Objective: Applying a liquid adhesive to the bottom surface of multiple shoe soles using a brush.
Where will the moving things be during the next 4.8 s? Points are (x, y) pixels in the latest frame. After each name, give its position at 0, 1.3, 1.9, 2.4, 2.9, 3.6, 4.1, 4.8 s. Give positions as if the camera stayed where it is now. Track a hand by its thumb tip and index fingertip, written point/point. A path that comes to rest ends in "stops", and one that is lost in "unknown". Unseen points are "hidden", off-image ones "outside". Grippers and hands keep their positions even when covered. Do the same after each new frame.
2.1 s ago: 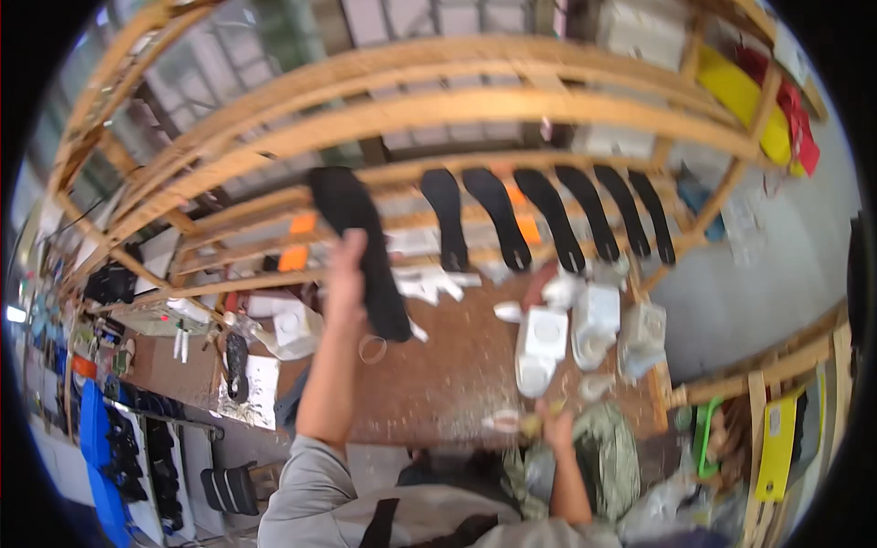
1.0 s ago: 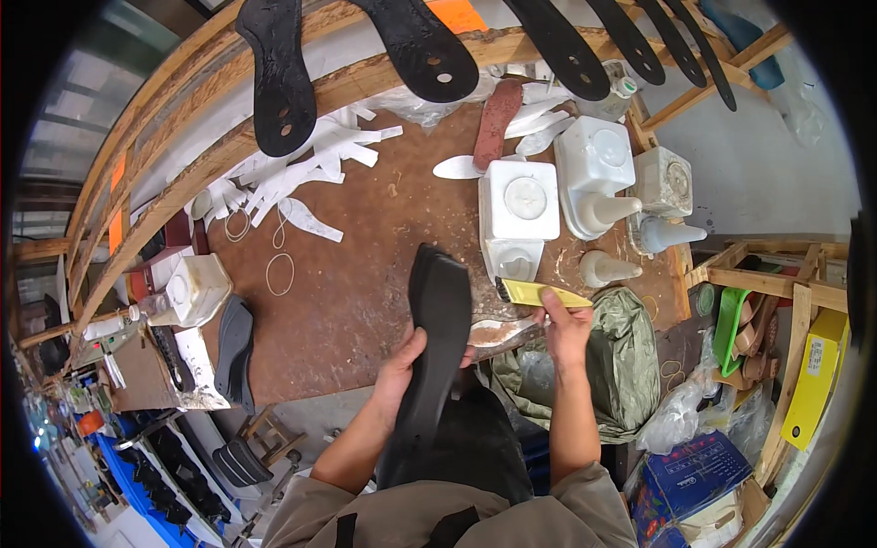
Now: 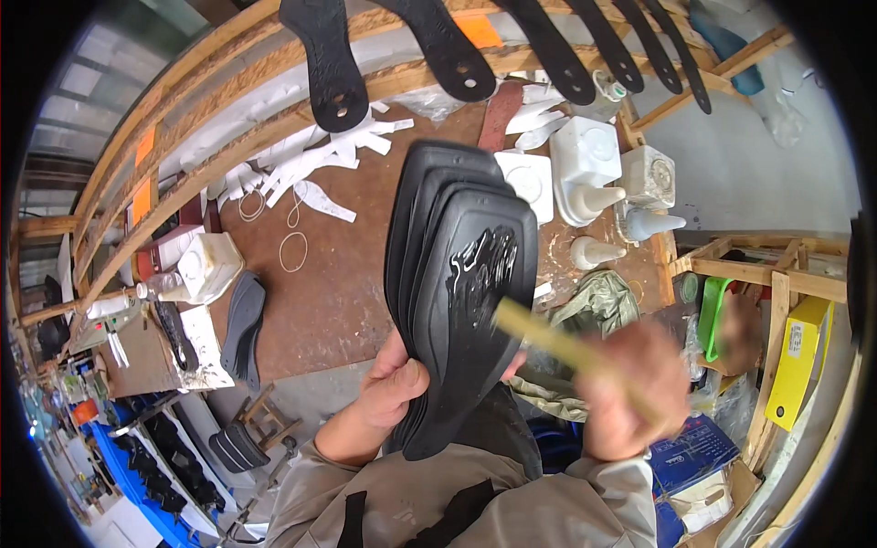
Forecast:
stack of black shoe soles: (449, 295) (426, 323) (403, 314) (367, 312) (374, 315) (280, 357) (300, 370) (190, 511)
yellow glue brush: (575, 353) (625, 361) (468, 494) (510, 471) (618, 460) (485, 529) (510, 496) outside
black shoe sole: (469, 315) (455, 348) (431, 326) (401, 323) (409, 330) (313, 364) (314, 369) (217, 527)
left hand: (419, 375)/(479, 301) (406, 422)/(459, 321) (277, 389)/(424, 294) (355, 385)/(356, 270) (316, 394)/(375, 301) (212, 411)/(292, 246) (270, 428)/(328, 295) outside/(205, 438)
right hand: (576, 371)/(590, 346) (642, 369)/(659, 321) (481, 511)/(466, 494) (503, 496)/(509, 474) (624, 497)/(650, 446) (488, 537)/(491, 526) (523, 513)/(526, 481) outside/(699, 534)

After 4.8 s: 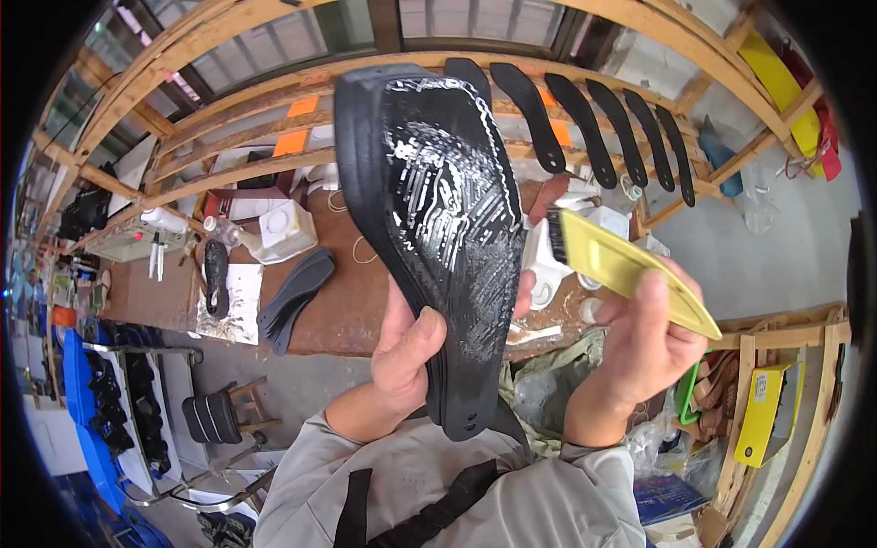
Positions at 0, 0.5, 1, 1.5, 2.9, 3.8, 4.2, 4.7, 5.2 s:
stack of black shoe soles: (436, 247) (400, 275) (422, 293) (419, 307) (294, 408) (323, 370) (325, 334) (335, 188) (409, 91)
yellow glue brush: (630, 271) (554, 389) (540, 445) (542, 497) (557, 486) (568, 473) (573, 475) (545, 367) (562, 328)
black shoe sole: (456, 253) (420, 277) (440, 300) (436, 327) (313, 412) (340, 391) (339, 355) (332, 188) (425, 103)
left hand: (419, 310)/(457, 224) (372, 289)/(407, 210) (363, 287)/(433, 214) (350, 278)/(411, 203) (272, 453)/(256, 330) (245, 369)/(281, 270) (254, 323)/(247, 246) (313, 158)/(314, 127) (420, 77)/(417, 68)
right hand: (642, 279)/(646, 256) (546, 401)/(559, 374) (546, 464)/(544, 453) (557, 497)/(551, 501) (570, 504)/(574, 470) (581, 471)/(574, 477) (583, 478)/(577, 482) (556, 388)/(570, 366) (558, 336)/(567, 323)

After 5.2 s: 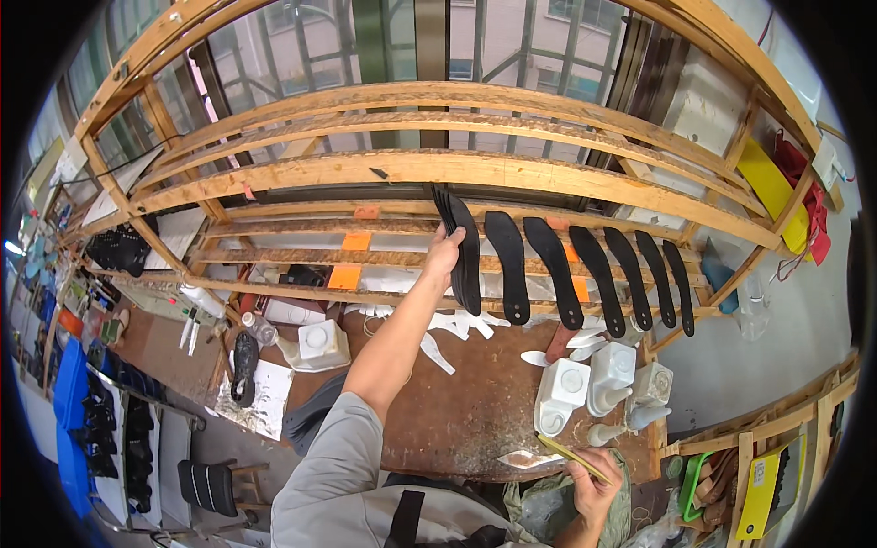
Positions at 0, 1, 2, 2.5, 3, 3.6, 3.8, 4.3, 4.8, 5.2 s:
stack of black shoe soles: (452, 240) (469, 437) (524, 411) (533, 413) (534, 417) (524, 412) (526, 410) (538, 424) (520, 415) (528, 402)
yellow glue brush: (571, 458) (559, 438) (556, 454) (596, 409) (605, 427) (589, 446) (591, 489) (604, 414) (596, 453) (551, 451)
black shoe sole: hidden (469, 439) (532, 421) (542, 425) (540, 433) (534, 427) (537, 423) (544, 440) (529, 431) (543, 414)
left hand: (463, 228)/(460, 218) (454, 419)/(479, 431) (517, 422)/(528, 418) (521, 432)/(539, 420) (525, 442)/(543, 429) (506, 437)/(512, 417) (513, 435)/(526, 414) (524, 456)/(541, 430) (506, 449)/(520, 418) (455, 422)/(523, 402)
right hand: (567, 464)/(575, 454) (557, 439)/(558, 435) (556, 463)/(561, 449) (601, 418)/(605, 406) (612, 425)/(616, 417) (596, 460)/(597, 448) (590, 491)/(592, 480) (623, 410)/(629, 396) (618, 443)/(616, 439) (553, 467)/(560, 449)

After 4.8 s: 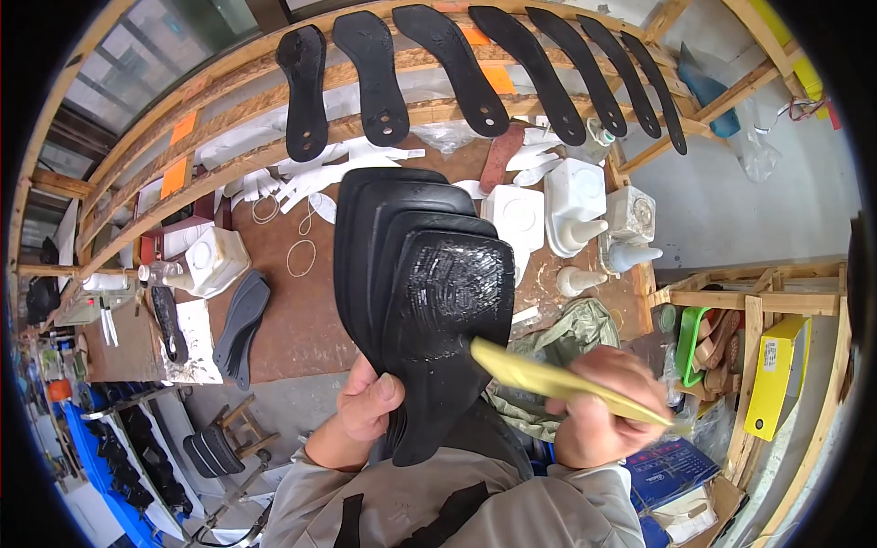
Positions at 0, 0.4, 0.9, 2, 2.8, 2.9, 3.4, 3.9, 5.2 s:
stack of black shoe soles: (418, 308) (430, 283) (416, 280) (420, 307) (306, 353) (296, 367) (248, 391) (195, 416) (225, 453)
yellow glue brush: (569, 386) (476, 390) (507, 447) (528, 292) (501, 518) (495, 506) (428, 489) outside outside
black shoe sole: (441, 336) (459, 301) (441, 295) (428, 308) (317, 374) (303, 396) (242, 435) (179, 456) (212, 520)
left hand: (396, 385)/(428, 309) (304, 349)/(424, 281) (300, 315)/(421, 247) (411, 309)/(424, 295) (286, 427)/(366, 310) (281, 448)/(348, 325) (201, 470)/(284, 347) (171, 456)/(199, 344) (140, 431)/(153, 344)
right hand: (612, 368)/(607, 354) (487, 415)/(489, 392) (551, 459)/(553, 433) (533, 289)/(530, 290) (499, 521)/(502, 511) (493, 517)/(503, 502) (458, 516)/(452, 486) outside outside

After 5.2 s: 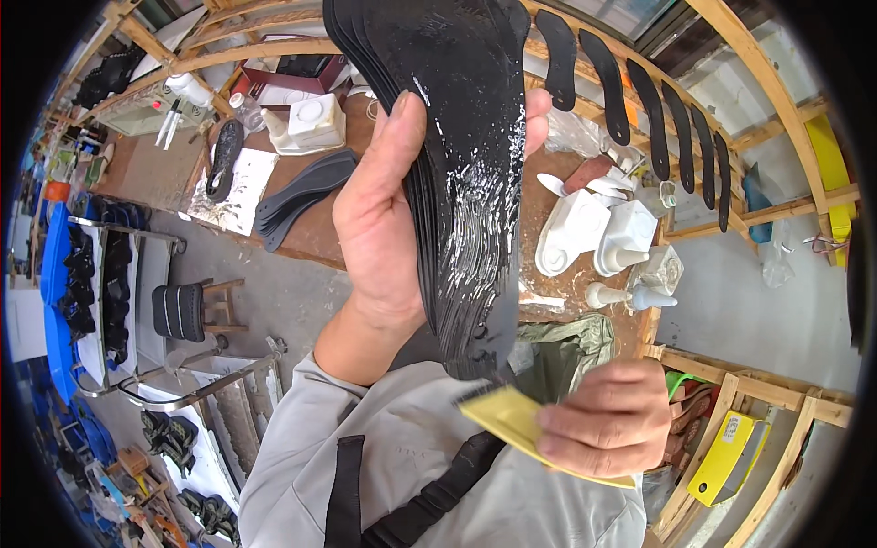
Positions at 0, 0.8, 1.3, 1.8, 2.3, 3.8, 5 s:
stack of black shoe soles: (449, 171) (510, 151) (482, 121) (472, 134) (465, 135) (334, 40) (512, 264)
yellow glue brush: (537, 430) (603, 317) (698, 236) (726, 174) (691, 131) (614, 258) (574, 272)
black shoe sole: (469, 178) (528, 159) (503, 136) (497, 154) (487, 157) (462, 28) (462, 28)
left hand: (391, 97)/(478, 68) (460, 76)/(545, 61) (434, 148)/(486, 99) (451, 216)/(468, 135) (437, 196)/(471, 131) (307, 16)/(340, 7) (509, 240)/(525, 265)
right hand: (557, 446)/(555, 438) (611, 375)/(623, 340) (696, 262)/(697, 244) (737, 190)/(726, 172) (700, 130)/(697, 115) (619, 254)/(614, 251) (580, 272)/(575, 270)

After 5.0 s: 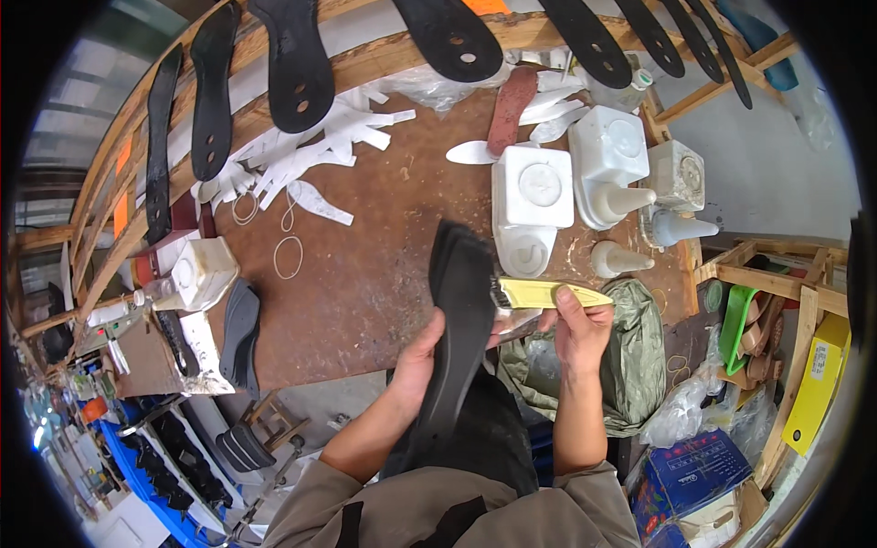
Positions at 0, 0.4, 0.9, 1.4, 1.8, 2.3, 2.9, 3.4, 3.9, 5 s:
stack of black shoe soles: (459, 329) (437, 338) (399, 365) (394, 408) (381, 357) (370, 371) (374, 363) (357, 376) (343, 361) (381, 338)
yellow glue brush: (551, 295) (518, 363) (550, 452) (566, 476) (677, 430) (673, 345) (618, 423) (505, 527) (636, 461) (623, 285)
left hand: (434, 310)/(482, 309) (390, 371)/(474, 325) (337, 449)/(460, 361) (334, 492)/(452, 388) (328, 450)/(411, 354) (322, 476)/(444, 349) (277, 462)/(439, 337) (236, 428)/(407, 317) (290, 442)/(344, 343) (300, 372)/(423, 292)
right hand: (558, 292)/(551, 288) (521, 382)/(534, 352) (560, 486)/(584, 438) (637, 476)/(662, 427) (652, 481)/(636, 448) (704, 363)/(698, 322) (568, 459)/(613, 420) outside/(490, 546) (661, 483)/(652, 452) (624, 287)/(623, 276)

